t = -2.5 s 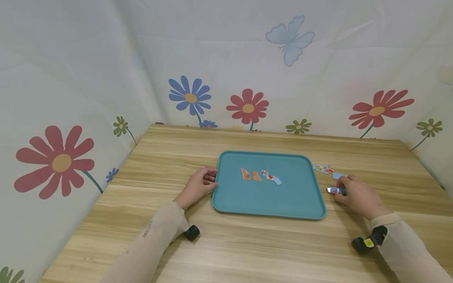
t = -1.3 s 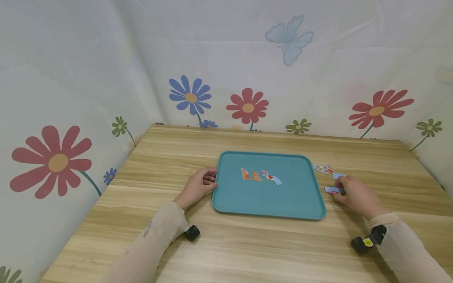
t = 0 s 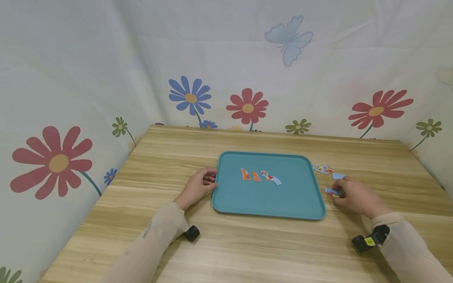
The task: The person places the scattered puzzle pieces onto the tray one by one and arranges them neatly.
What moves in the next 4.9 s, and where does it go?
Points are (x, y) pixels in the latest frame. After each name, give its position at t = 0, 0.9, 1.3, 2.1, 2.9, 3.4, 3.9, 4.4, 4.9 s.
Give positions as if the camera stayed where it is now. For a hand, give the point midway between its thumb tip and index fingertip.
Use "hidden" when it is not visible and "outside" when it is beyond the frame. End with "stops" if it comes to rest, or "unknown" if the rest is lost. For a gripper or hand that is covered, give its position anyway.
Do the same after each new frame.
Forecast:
blue puzzle piece with yellow patch: (333, 192) (335, 193) (334, 190) (320, 178) (300, 174) (290, 175) (286, 176) stops
right hand: (326, 195) (329, 196) (328, 192) (314, 181) (294, 176) (285, 176) (281, 178) (281, 179) (285, 175)

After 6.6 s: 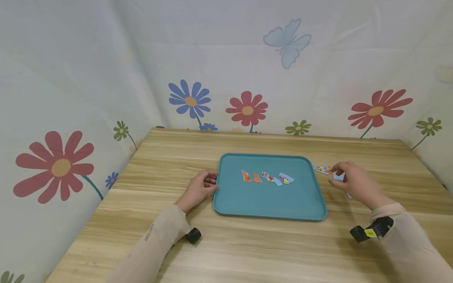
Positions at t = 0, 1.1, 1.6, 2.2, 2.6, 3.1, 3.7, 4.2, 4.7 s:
narrow light blue puzzle piece: (348, 194) (348, 194) (347, 189) (347, 189) (346, 189) (346, 186) (336, 177) (319, 171) (299, 170)
right hand: (322, 176) (337, 187) (340, 191) (340, 193) (340, 193) (341, 190) (330, 180) (314, 174) (296, 175)

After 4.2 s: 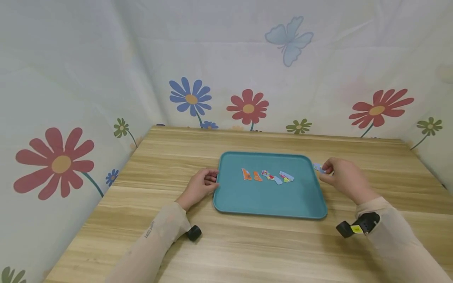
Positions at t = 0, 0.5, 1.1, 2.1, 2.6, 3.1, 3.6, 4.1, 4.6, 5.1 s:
narrow light blue puzzle piece: (320, 170) (300, 168) (272, 178) (256, 195) stops
right hand: (314, 173) (297, 174) (272, 182) (254, 196) (255, 194) (264, 187) (272, 178) (287, 169) (298, 166) (310, 167)

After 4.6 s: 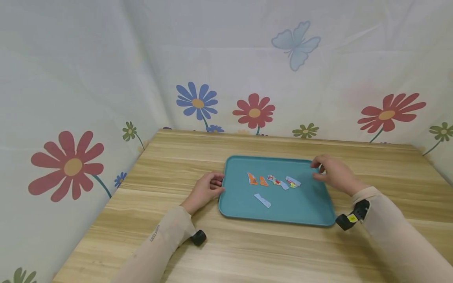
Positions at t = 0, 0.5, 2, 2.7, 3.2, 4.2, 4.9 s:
wide multicolored puzzle piece: (332, 174) (332, 174) (329, 173) (329, 173) (331, 169) (319, 167) (302, 178)
right hand: (305, 171) (317, 172) (323, 174) (324, 174) (324, 169) (314, 169) (299, 180)

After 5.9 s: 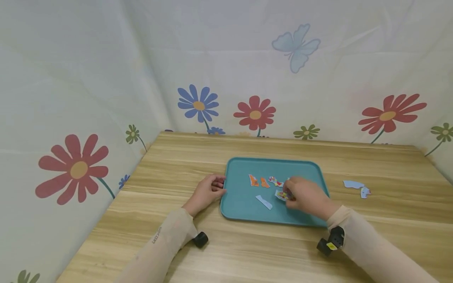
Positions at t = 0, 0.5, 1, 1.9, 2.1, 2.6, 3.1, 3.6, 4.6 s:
right hand: (282, 196) (279, 199) (278, 201) (277, 195) (279, 193) (286, 185) (300, 180) (314, 180) (335, 181)

